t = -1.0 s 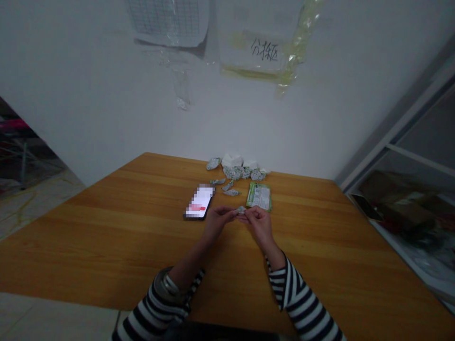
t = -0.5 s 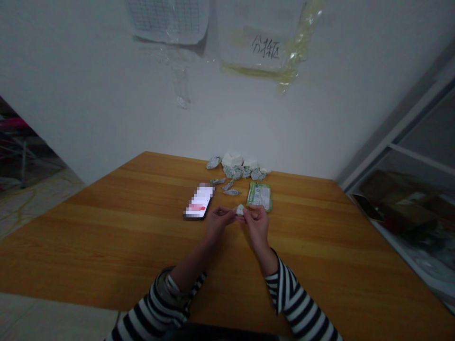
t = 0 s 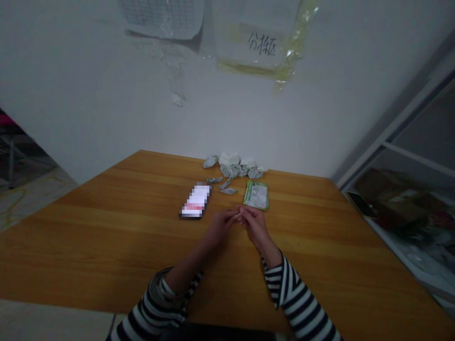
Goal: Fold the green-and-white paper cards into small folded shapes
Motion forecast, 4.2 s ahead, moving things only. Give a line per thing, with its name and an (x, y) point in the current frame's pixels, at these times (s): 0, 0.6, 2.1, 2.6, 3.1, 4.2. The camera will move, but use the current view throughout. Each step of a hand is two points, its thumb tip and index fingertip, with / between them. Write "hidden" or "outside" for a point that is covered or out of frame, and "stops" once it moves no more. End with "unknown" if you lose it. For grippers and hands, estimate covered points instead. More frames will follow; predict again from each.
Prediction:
left hand: (240, 216)/(242, 222) (239, 215)/(243, 219) (234, 218)/(234, 215) (233, 209)/(233, 208) (237, 213)/(240, 212) (232, 217)/(241, 213)
right hand: (242, 210)/(239, 208) (241, 210)/(234, 216) (233, 220)/(231, 207) (239, 213)/(235, 208) (235, 214)/(233, 215) (237, 212)/(233, 215)

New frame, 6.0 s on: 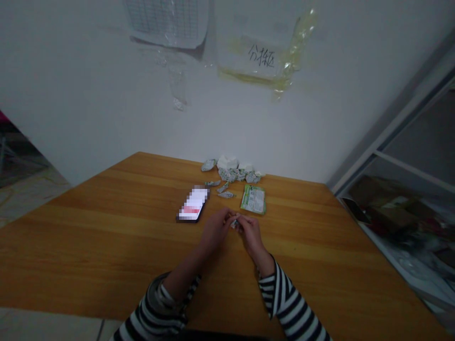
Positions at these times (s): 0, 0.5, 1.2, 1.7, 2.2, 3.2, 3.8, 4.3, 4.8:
green-and-white paper card folded into a small shape: (235, 223) (234, 218) (225, 214) (227, 220) (227, 215) (233, 219) (236, 228) (231, 219) (228, 199)
left hand: (236, 217)/(236, 218) (232, 212)/(232, 215) (220, 205)/(219, 208) (222, 208)/(221, 210) (221, 206)/(219, 210) (236, 220)/(232, 221) (233, 232)/(234, 238) (234, 218)/(227, 227) (237, 211)/(233, 195)
right hand: (238, 215)/(235, 226) (239, 212)/(233, 217) (236, 217)/(228, 216) (225, 226)/(224, 218) (231, 218)/(229, 219) (239, 218)/(240, 209) (231, 228)/(231, 211) (240, 215)/(239, 204) (254, 210)/(249, 205)

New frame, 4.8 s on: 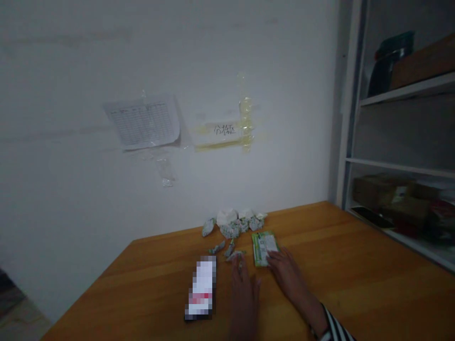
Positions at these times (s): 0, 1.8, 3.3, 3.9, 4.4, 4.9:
green-and-white printed paper card: (265, 248) (256, 266) (250, 271) stops
right hand: (272, 264)/(264, 260) (262, 271)/(262, 270) (260, 271)/(260, 288) (259, 273)/(264, 286) (259, 273)/(265, 287) (261, 271)/(268, 284)

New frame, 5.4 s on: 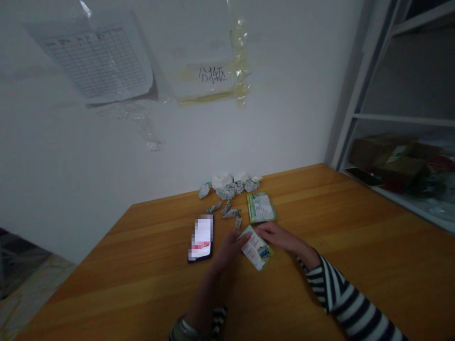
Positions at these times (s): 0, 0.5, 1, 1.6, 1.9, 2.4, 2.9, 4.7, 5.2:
green-and-white printed paper card: (255, 248) (250, 245) (250, 238) (248, 232) (247, 228) (248, 230) (253, 237) (247, 224) (248, 221)
left hand: (252, 234)/(251, 248) (242, 226)/(243, 237) (241, 224)/(245, 229) (245, 227)/(246, 237) (245, 227)/(246, 237) (239, 227)/(238, 243) (240, 230)/(246, 225) (243, 229)/(241, 217) (245, 229)/(243, 230)
right hand: (255, 232)/(259, 243) (250, 233)/(251, 243) (253, 227)/(255, 238) (255, 223)/(257, 233) (256, 220)/(257, 231) (258, 221)/(255, 208) (257, 231)/(252, 223) (251, 229)/(251, 233) (252, 225)/(252, 232)

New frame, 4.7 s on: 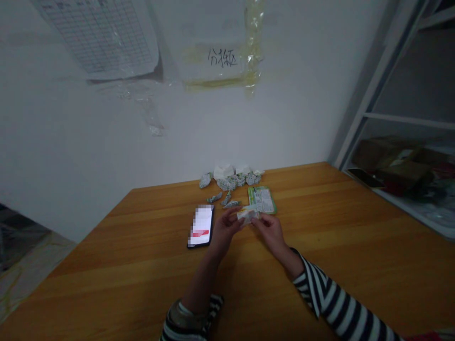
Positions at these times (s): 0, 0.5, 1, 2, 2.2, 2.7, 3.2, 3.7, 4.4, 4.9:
green-and-white printed paper card: (248, 215) (249, 212) (250, 214) (250, 214) (251, 215) (249, 217) (255, 225) (256, 229) (255, 234) (255, 228)
left hand: (244, 220)/(243, 208) (246, 220)/(244, 221) (244, 215)/(243, 210) (246, 217)/(249, 218) (246, 217)/(247, 215) (243, 216)/(238, 209) (252, 219)/(253, 220) (253, 222)/(254, 225) (255, 227)/(253, 231) (254, 219)/(257, 223)

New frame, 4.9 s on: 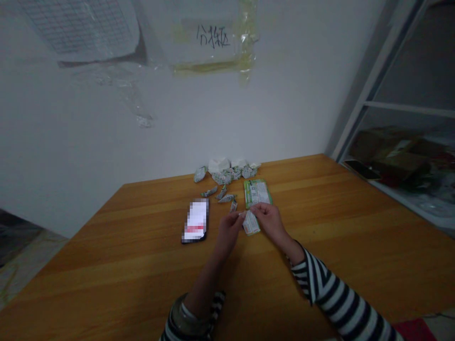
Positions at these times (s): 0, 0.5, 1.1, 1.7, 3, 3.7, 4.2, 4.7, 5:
green-and-white printed paper card: (250, 223) (246, 222) (247, 223) (247, 222) (247, 217) (245, 210) (238, 225) (243, 218) (242, 219)
right hand: (251, 208)/(251, 214) (250, 209)/(248, 215) (248, 210)/(249, 216) (248, 210)/(250, 216) (253, 208)/(254, 215) (254, 208)/(252, 213) (244, 226)/(241, 220) (246, 214)/(246, 215) (246, 213)/(244, 215)

